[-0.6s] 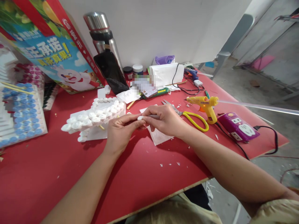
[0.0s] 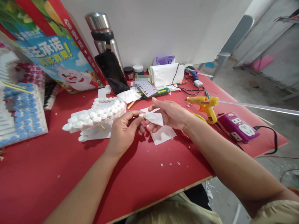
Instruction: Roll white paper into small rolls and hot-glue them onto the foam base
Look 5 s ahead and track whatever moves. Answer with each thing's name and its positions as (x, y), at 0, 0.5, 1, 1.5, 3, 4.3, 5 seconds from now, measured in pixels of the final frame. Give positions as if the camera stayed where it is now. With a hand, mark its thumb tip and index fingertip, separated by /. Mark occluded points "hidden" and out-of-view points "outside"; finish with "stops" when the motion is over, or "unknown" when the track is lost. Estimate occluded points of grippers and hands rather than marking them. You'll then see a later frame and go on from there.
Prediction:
small white paper roll: (148, 117) (143, 116) (142, 116) (141, 117) (145, 115) (140, 118) (137, 123)
left hand: (145, 116)/(146, 115) (144, 117)/(146, 115) (144, 116)/(145, 116) (145, 120)/(141, 119) (141, 115)/(145, 111) (144, 120)/(142, 119) (140, 127)/(141, 126)
right hand: (150, 100)/(149, 112) (147, 115)/(148, 117) (143, 116)/(149, 118) (146, 119)/(147, 122) (147, 107)/(142, 115) (144, 120)/(146, 123) (143, 125)/(146, 129)

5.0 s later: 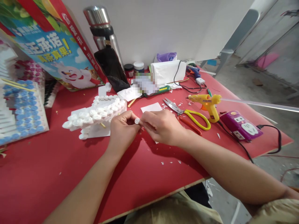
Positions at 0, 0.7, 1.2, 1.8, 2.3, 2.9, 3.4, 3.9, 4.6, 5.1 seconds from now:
small white paper roll: (137, 121) (142, 113) (141, 113) (141, 112) (142, 111) (142, 117) (141, 116) (140, 115) (143, 115) (139, 113)
left hand: (140, 125)/(141, 124) (146, 114)/(148, 112) (145, 114)/(146, 113) (143, 113)/(145, 112) (145, 114)/(145, 111) (148, 120)/(146, 114) (148, 118)/(146, 114) (147, 119)/(142, 115) (146, 117)/(147, 113) (140, 118)/(143, 115)
right hand: (144, 123)/(146, 127) (142, 113)/(147, 117) (143, 112)/(147, 115) (145, 110)/(144, 114) (146, 114)/(149, 119) (146, 118)/(149, 122) (145, 118)/(147, 122) (143, 117)/(145, 118) (145, 116)/(148, 119) (148, 102)/(148, 111)

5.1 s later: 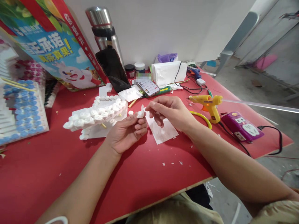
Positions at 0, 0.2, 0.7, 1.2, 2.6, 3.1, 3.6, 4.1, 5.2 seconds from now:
small white paper roll: (141, 113) (141, 113) (146, 117) (142, 115) (138, 112) stops
yellow hot glue gun: (208, 103) (208, 103) (208, 103) (208, 103) (173, 106) (169, 111) stops
left hand: (141, 119)/(144, 115) (141, 119)/(144, 115) (148, 117)/(148, 115) (147, 117)/(143, 114) (141, 113)/(139, 114) stops
right hand: (149, 102)/(149, 111) (148, 109)/(148, 111) (149, 115)/(151, 116) (166, 122)/(172, 130) (166, 114)/(167, 120) (163, 118)/(165, 124) (163, 119)/(162, 122) stops

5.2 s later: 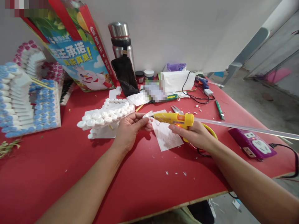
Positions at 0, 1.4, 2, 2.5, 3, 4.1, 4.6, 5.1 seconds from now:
small white paper roll: (148, 116) (149, 119) (150, 118) (152, 120) (151, 121) (150, 122) stops
yellow hot glue gun: (177, 120) (209, 109) stops
left hand: (150, 118)/(147, 118) (152, 120)/(150, 120) (151, 121)/(149, 120) (156, 123)/(152, 121) (154, 122)/(152, 121) (158, 126)/(148, 125) stops
right hand: (171, 127)/(169, 129) (209, 125)/(215, 122) (157, 114)/(153, 115) (156, 119)/(155, 119) (156, 120)/(155, 122) (160, 123)/(152, 125) (160, 125)/(152, 127) (160, 125)/(151, 128)

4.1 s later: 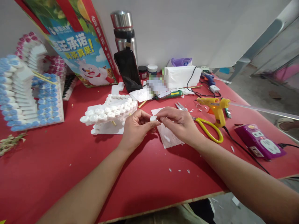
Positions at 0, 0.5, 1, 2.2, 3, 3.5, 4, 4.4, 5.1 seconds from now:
scissors with red and yellow handles: (197, 122) (197, 122) (197, 122) (197, 122) (197, 122) (193, 121) (203, 124) (179, 131) (176, 130)
left hand: (161, 123)/(151, 121) (162, 123)/(150, 123) (162, 123)/(151, 123) (152, 111)/(149, 118) (158, 118)/(156, 116) (157, 118)/(156, 115) (157, 120)/(156, 114) (159, 121)/(156, 115) (161, 119)/(158, 117)
right hand: (164, 119)/(156, 121) (164, 121)/(156, 123) (164, 122)/(155, 124) (166, 118)/(158, 118) (163, 120)/(163, 116) (199, 133)/(200, 125) (193, 134)/(195, 119) (171, 148)/(177, 125) (167, 142)/(172, 128)

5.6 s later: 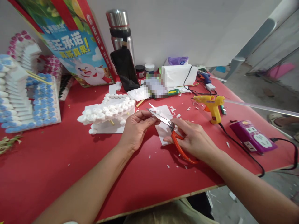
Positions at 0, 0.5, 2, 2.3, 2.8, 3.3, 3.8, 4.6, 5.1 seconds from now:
small white paper roll: (153, 112) (154, 112) (157, 116) (155, 113) (158, 114) (158, 115) (159, 114) (158, 116) (158, 118)
scissors with red and yellow handles: (174, 128) (175, 127) (175, 127) (175, 127) (181, 121) (177, 125) (177, 125) (187, 115) (188, 114)
right hand: (166, 136)/(171, 127) (169, 135)/(171, 126) (169, 135)/(172, 120) (169, 133)/(172, 121) (173, 128)/(177, 117) (169, 136)/(172, 118) (171, 133)/(173, 120) (181, 121)/(185, 112) (181, 120)/(186, 112)

